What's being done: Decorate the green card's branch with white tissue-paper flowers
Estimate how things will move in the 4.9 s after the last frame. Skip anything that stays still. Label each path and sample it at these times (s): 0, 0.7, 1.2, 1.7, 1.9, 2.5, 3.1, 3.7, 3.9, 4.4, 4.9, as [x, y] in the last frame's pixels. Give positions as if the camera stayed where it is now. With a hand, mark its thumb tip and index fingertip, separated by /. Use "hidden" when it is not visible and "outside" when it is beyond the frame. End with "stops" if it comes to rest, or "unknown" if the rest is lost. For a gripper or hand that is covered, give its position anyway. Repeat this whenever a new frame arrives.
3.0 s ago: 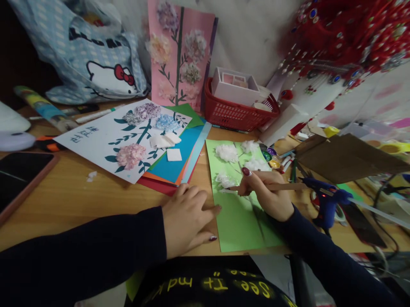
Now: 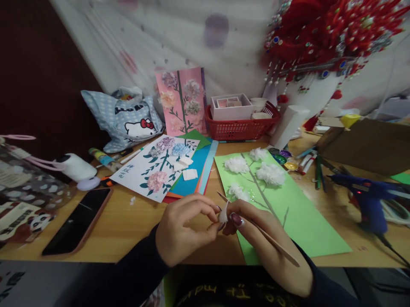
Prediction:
metal tweezers: [259, 229] [258, 231] [256, 234] [253, 222] [254, 236] [255, 232] stops
white tissue-paper square: hidden hidden [215, 206] [215, 218] stops
white tissue-paper square: [224, 214] [224, 209] [200, 196] [202, 197] [214, 203] [218, 209] [216, 207] [219, 203] [221, 204] stops
left hand: [218, 221]/[218, 224] [218, 222]/[221, 209] [193, 193]/[195, 192] [194, 196]/[192, 196] [207, 203]/[203, 205] [222, 224]/[211, 226] [222, 222]/[210, 223] [212, 214]/[221, 210] stops
right hand: [233, 218]/[229, 228] [229, 219]/[224, 224] [229, 214]/[226, 220] [224, 209]/[229, 215] [225, 216]/[222, 220] [228, 221]/[218, 223] [228, 221]/[215, 221] [229, 218]/[215, 212] stops

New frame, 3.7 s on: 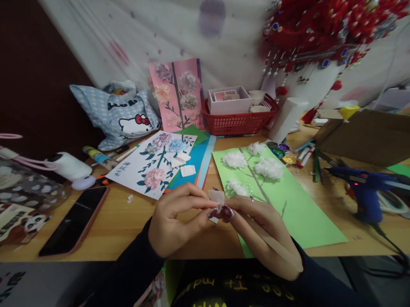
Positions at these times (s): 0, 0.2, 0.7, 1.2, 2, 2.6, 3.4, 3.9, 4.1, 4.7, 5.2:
metal tweezers: [256, 227] [255, 227] [256, 228] [256, 227] [255, 225] [248, 213] [256, 214] [277, 213] [287, 211] [296, 207] [282, 203]
white tissue-paper square: hidden hidden hidden hidden hidden hidden [208, 194] [200, 208] stops
white tissue-paper square: [217, 200] [219, 201] [220, 202] [220, 202] [219, 200] [214, 199] [217, 198] [236, 194] [243, 194] [230, 193] [231, 202]
left hand: [210, 210]/[219, 206] [211, 211]/[220, 207] [213, 209]/[221, 205] [212, 207]/[221, 206] [210, 205]/[215, 205] [214, 207]/[208, 209] [201, 193]/[203, 191] [200, 184]/[202, 177] [240, 192]/[238, 187] [237, 189]/[227, 188] [234, 197]/[234, 200]
right hand: [227, 214]/[213, 208] [227, 215]/[213, 209] [227, 214]/[213, 210] [227, 213]/[214, 209] [227, 212]/[213, 205] [222, 203]/[215, 211] [228, 200]/[224, 205] [252, 199]/[244, 201] [260, 199]/[250, 201] [272, 199]/[268, 202] [262, 193]/[266, 204]

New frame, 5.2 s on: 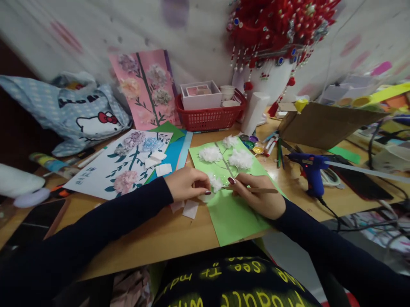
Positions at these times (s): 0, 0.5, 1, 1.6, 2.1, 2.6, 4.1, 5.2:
metal tweezers: [249, 190] [239, 195] [231, 207] [230, 210] [228, 209] [229, 210] [228, 200] [233, 192]
white tissue-paper square: [206, 195] [214, 186] [211, 195] hidden hidden hidden hidden hidden
left hand: [208, 191]/[209, 193] [212, 183]/[213, 183] [212, 197]/[211, 164] [211, 197]/[211, 168] stops
right hand: [232, 182]/[236, 193] [219, 188]/[223, 198] [215, 197]/[214, 201] [213, 197]/[214, 202] [212, 196]/[213, 201] [213, 198]/[215, 205] [216, 192]/[219, 202] [213, 184]/[224, 197]

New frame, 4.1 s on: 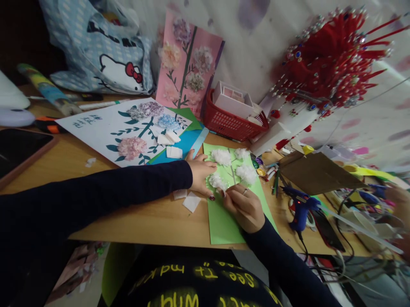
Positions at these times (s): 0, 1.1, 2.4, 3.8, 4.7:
metal tweezers: [235, 207] [243, 201] [242, 189] [323, 226] [291, 224]
green card with branch and white flowers: [236, 189] [236, 189] [236, 189] [223, 189] [219, 167]
left hand: [214, 199]/[219, 171] [214, 199]/[219, 172] [217, 200]/[220, 170] [223, 151]/[224, 152] [245, 144]/[247, 147]
right hand: [225, 195]/[224, 205] [226, 186]/[230, 202] [227, 175]/[223, 188] [310, 211]/[280, 215] [273, 210]/[250, 212]

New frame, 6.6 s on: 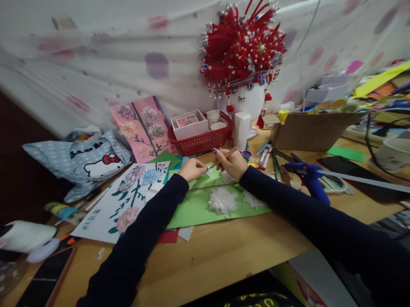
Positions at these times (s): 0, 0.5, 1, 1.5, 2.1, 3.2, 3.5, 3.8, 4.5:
metal tweezers: [224, 157] [219, 164] [216, 169] [221, 161] [231, 158] [219, 180] [219, 180] [222, 178] [220, 192]
white tissue-paper square: [186, 233] [186, 233] [186, 233] [186, 233] [190, 233] [199, 181] [200, 189] [200, 185] [193, 192]
white tissue-paper square: [211, 172] [203, 170] hidden hidden hidden hidden hidden hidden hidden
left hand: [207, 169]/[205, 174] [197, 171]/[199, 167] [192, 187]/[189, 176] [188, 187]/[187, 177] [182, 240]/[184, 245] [199, 186]/[195, 189] [196, 184]/[193, 190] [201, 191]/[200, 190] [198, 200]/[191, 198]
right hand: [214, 150]/[216, 163] [207, 161]/[210, 171] [204, 164]/[209, 172] [213, 153]/[214, 165] [226, 145]/[221, 159] [199, 184]/[209, 178] [199, 186]/[210, 178] [202, 182]/[213, 176] [202, 197]/[212, 195]

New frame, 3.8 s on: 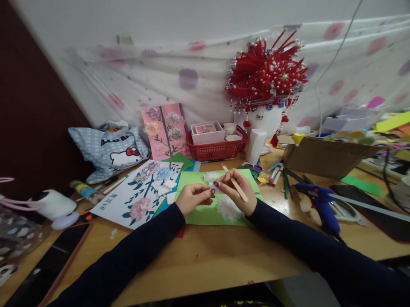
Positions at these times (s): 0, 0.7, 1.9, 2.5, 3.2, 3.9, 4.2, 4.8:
metal tweezers: [236, 184] [234, 195] [230, 194] [238, 187] [232, 198] [228, 197] stops
white tissue-paper square: [213, 188] [207, 192] [210, 199] [212, 192] [213, 201] [214, 205] [215, 205] [212, 202]
left hand: [216, 192]/[212, 193] [213, 200]/[204, 197] [211, 203]/[205, 205] [212, 198]/[206, 198] [219, 211]/[208, 208] [220, 215]/[207, 210] [220, 216]/[208, 210] [211, 200]/[210, 204]
right hand: [217, 184]/[228, 181] [217, 197]/[226, 197] [213, 199]/[223, 194] [218, 189]/[232, 190] [213, 204]/[226, 197] [212, 205]/[225, 198] [212, 205]/[224, 198] [214, 199]/[226, 196]

